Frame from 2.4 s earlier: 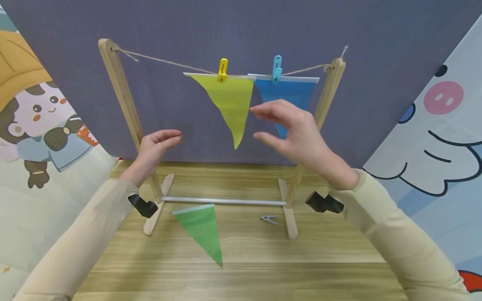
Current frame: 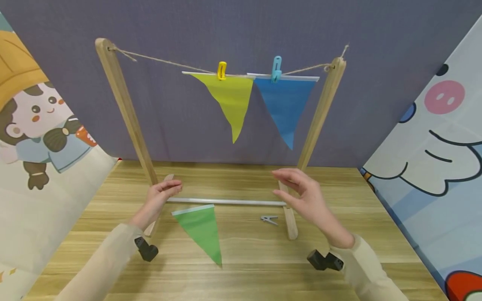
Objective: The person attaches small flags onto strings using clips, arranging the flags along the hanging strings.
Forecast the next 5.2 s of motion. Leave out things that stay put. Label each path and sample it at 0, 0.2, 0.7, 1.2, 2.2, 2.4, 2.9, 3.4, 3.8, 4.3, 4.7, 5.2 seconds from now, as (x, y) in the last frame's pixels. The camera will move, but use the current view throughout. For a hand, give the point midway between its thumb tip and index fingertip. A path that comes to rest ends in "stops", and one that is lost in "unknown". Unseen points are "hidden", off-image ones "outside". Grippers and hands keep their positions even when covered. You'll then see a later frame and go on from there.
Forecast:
green triangular flag: (203, 228) (203, 228) (203, 228) (203, 228) (203, 228) (203, 228) (202, 230) (204, 228) (203, 228) (195, 227) (198, 214) (197, 201)
gray clothespin: (269, 219) (269, 219) (269, 219) (269, 219) (269, 219) (270, 219) (270, 220) (270, 220) (268, 217) (265, 206) (265, 197) (264, 191)
left hand: (182, 186) (183, 189) (183, 198) (185, 204) (176, 214) (175, 215) (176, 216) (177, 217) (179, 212) (180, 203) (180, 194) (176, 185)
right hand: (277, 185) (279, 190) (279, 201) (278, 210) (276, 219) (275, 220) (275, 222) (275, 226) (273, 221) (271, 209) (271, 201) (271, 194)

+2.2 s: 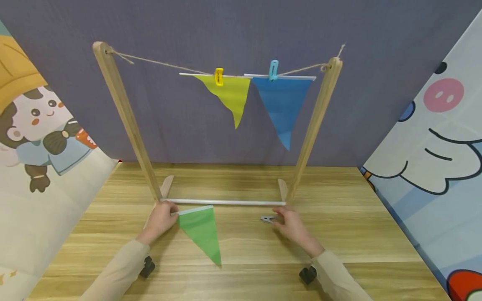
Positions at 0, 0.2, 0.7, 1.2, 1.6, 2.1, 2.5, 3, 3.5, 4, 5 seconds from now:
green triangular flag: (203, 229) (203, 229) (202, 231) (203, 229) (202, 229) (194, 228) (197, 215) (196, 202) (195, 190) (195, 183) (197, 165)
gray clothespin: (268, 219) (268, 219) (268, 220) (268, 220) (266, 217) (263, 206) (263, 197) (262, 191) (260, 183) (259, 175) (252, 157)
left hand: (176, 215) (175, 216) (176, 217) (177, 218) (179, 213) (180, 204) (180, 195) (175, 186) (172, 177) (171, 168) (171, 150)
right hand: (275, 219) (275, 221) (275, 222) (275, 226) (273, 221) (270, 210) (270, 201) (270, 194) (269, 186) (268, 178) (260, 158)

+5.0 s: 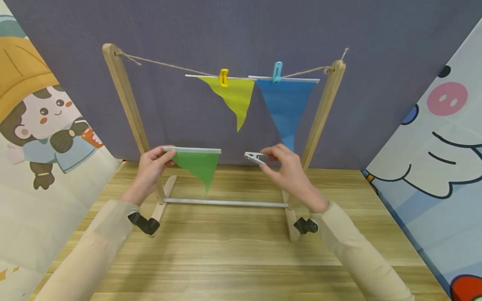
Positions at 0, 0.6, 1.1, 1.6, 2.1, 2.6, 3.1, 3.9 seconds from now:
green triangular flag: (200, 165) (199, 154) (196, 143) (195, 134) (192, 128) (186, 119) (180, 111) (178, 94)
gray clothespin: (255, 157) (250, 145) (244, 139) (242, 129) (239, 120) (232, 108) (222, 96) (206, 72)
left hand: (175, 150) (171, 136) (166, 122) (162, 109) (158, 100) (150, 90) (148, 81) (147, 67)
right hand: (263, 159) (258, 147) (253, 141) (252, 130) (250, 120) (243, 107) (235, 95) (214, 63)

